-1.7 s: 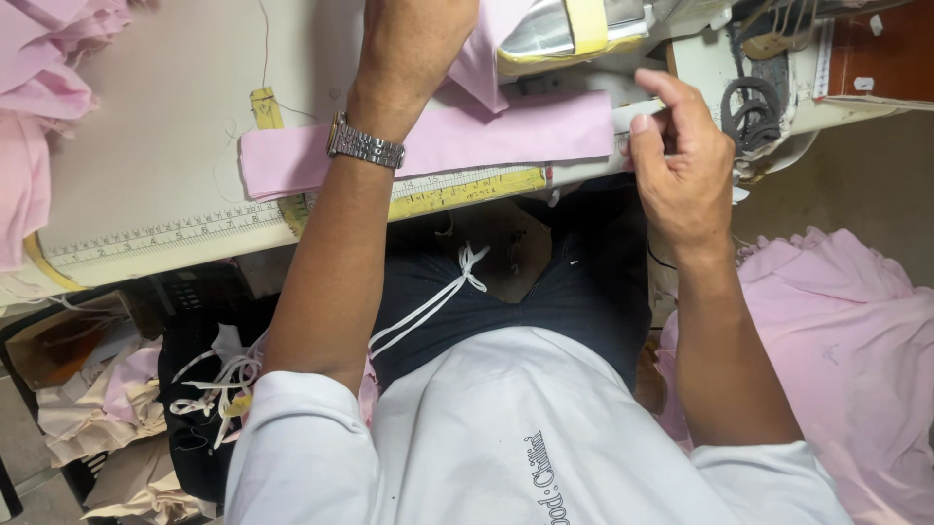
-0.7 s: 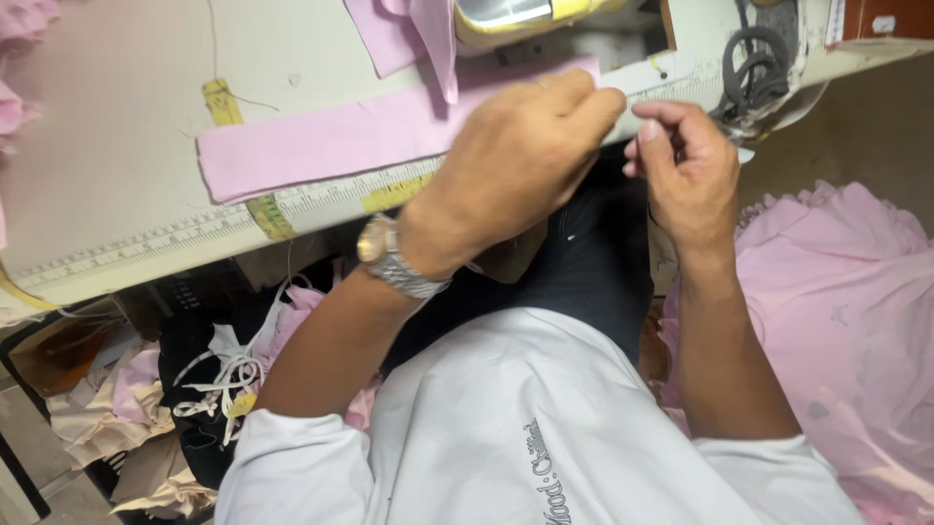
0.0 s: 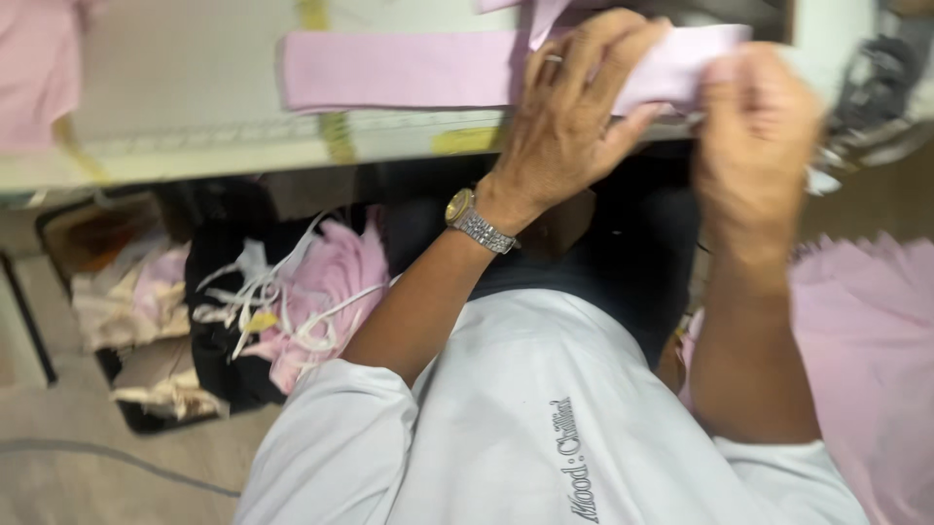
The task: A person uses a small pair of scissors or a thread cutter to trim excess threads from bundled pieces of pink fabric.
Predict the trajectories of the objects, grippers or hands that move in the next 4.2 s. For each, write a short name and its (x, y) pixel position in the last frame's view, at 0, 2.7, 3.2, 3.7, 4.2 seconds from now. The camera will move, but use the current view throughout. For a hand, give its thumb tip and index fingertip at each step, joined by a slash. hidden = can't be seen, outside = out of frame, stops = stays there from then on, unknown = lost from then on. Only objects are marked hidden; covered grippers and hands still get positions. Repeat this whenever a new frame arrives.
pink fabric strip: hidden (512, 74) (478, 76) (580, 66) (621, 157)
right hand: (720, 61)/(712, 107) (778, 99)/(784, 88) (768, 117)/(749, 122) (810, 55)/(806, 89) (655, 116)/(650, 126)

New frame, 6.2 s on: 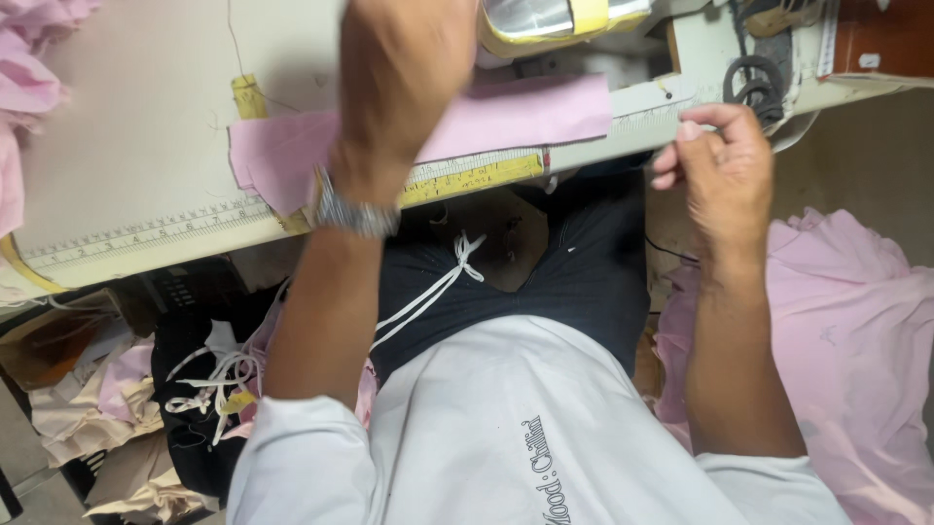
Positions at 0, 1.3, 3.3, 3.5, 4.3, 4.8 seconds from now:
pink fabric strip: (445, 128) (404, 167) (447, 34) hidden hidden hidden
pink fabric strip: hidden hidden (463, 123) (463, 123) (523, 122) (392, 170)
right hand: (679, 126)/(680, 119) (623, 134)/(631, 157) (651, 26)/(652, 24) (683, 129)/(684, 117) (651, 79)/(650, 95) (631, 122)/(641, 136)

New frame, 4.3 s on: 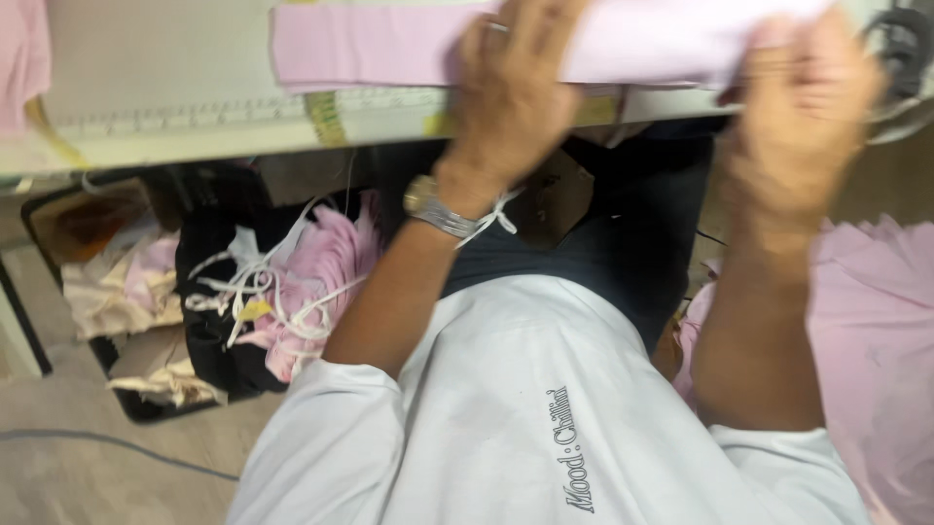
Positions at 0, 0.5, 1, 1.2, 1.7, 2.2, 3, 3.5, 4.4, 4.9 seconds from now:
pink fabric strip: (628, 41) (457, 80) (655, 129) (646, 132) (635, 142) (645, 140) outside outside outside outside
left hand: (559, 90)/(582, 7) (267, 11)/outside (674, 110)/(662, 114) (673, 120)/(647, 120) (670, 135)/(643, 111) (646, 119)/(633, 105) unknown
right hand: (775, 24)/(766, 46) (729, 79)/(737, 97) (671, 127)/(657, 117) (660, 133)/(645, 122) (659, 149)/(637, 137) (665, 137)/(645, 135) outside (779, 84)/(783, 77) (779, 74)/(753, 87) (744, 66)/(724, 84)

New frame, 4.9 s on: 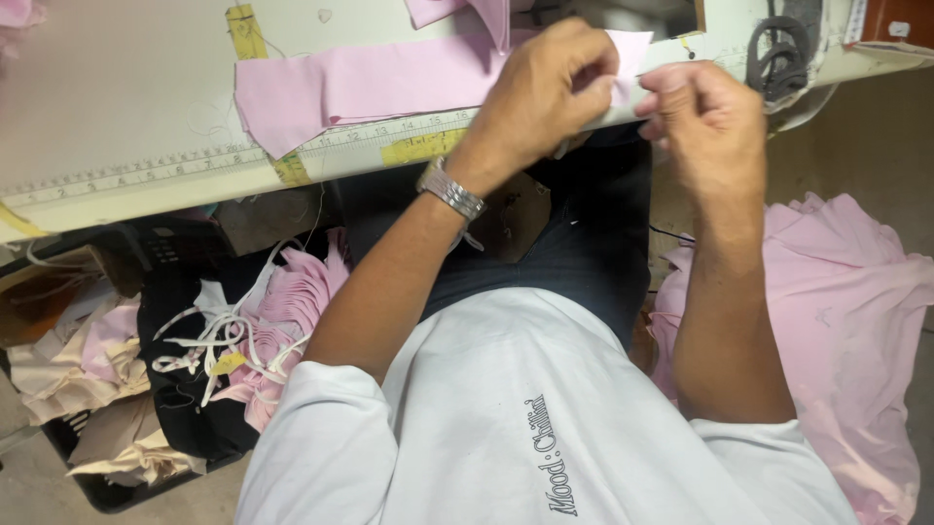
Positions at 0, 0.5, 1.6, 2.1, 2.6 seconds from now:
pink fabric strip: (430, 79) (477, 62) (553, 155) outside outside
left hand: (607, 92)/(603, 96) (188, 131)/(187, 43) (582, 134)/(567, 120) unknown
right hand: (659, 77)/(645, 94) (820, 81)/(768, 88) (589, 150)/(572, 140) outside outside

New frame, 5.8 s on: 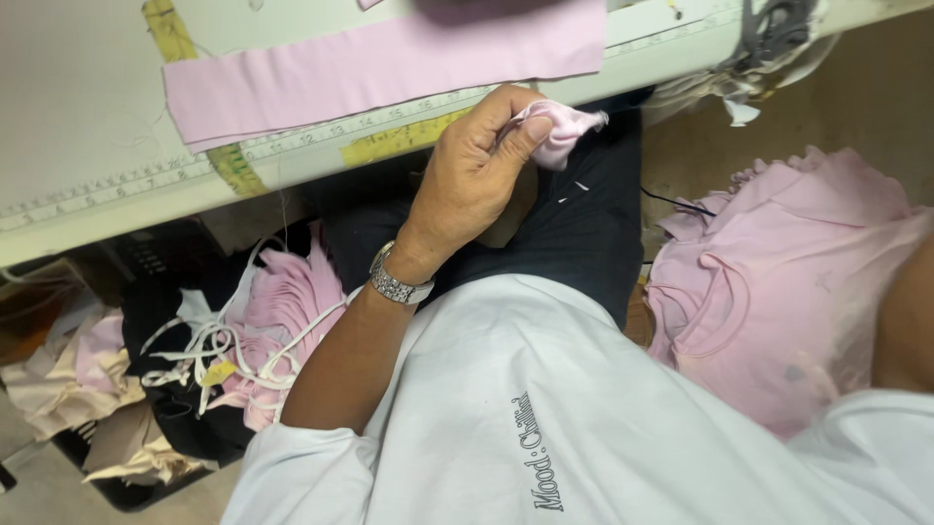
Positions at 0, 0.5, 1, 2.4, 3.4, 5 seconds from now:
pink fabric strip: (558, 131) (524, 144) (509, 158) (521, 199) (529, 215) (503, 167)
black-handled scissors: hidden (735, 196) (603, 230) (577, 220) (633, 200) hidden
left hand: (548, 129)/(564, 129) (547, 154)/(545, 150) (525, 163)/(523, 162) (533, 195)/(536, 198) (537, 194)/(531, 224) (491, 161)/(516, 152)

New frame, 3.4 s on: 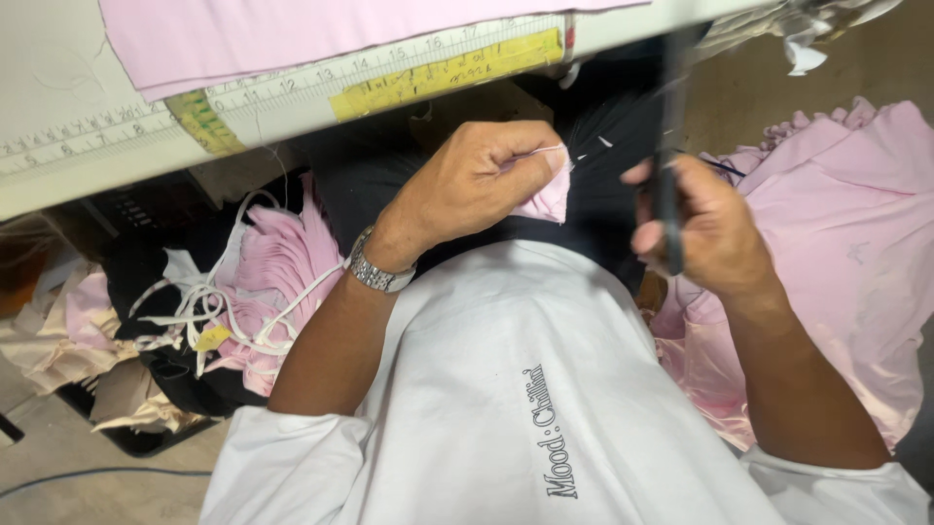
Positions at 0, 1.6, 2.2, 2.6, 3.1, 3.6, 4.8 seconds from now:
pink fabric strip: (549, 187) (521, 128) (540, 114) (552, 111) (542, 154) (421, 163) (536, 108)
left hand: (560, 163)/(551, 197) (507, 121)/(537, 109) (517, 120)/(545, 91) (508, 119)/(528, 82) (532, 135)/(536, 130) (277, 40)/(308, 17) (549, 136)/(557, 81)

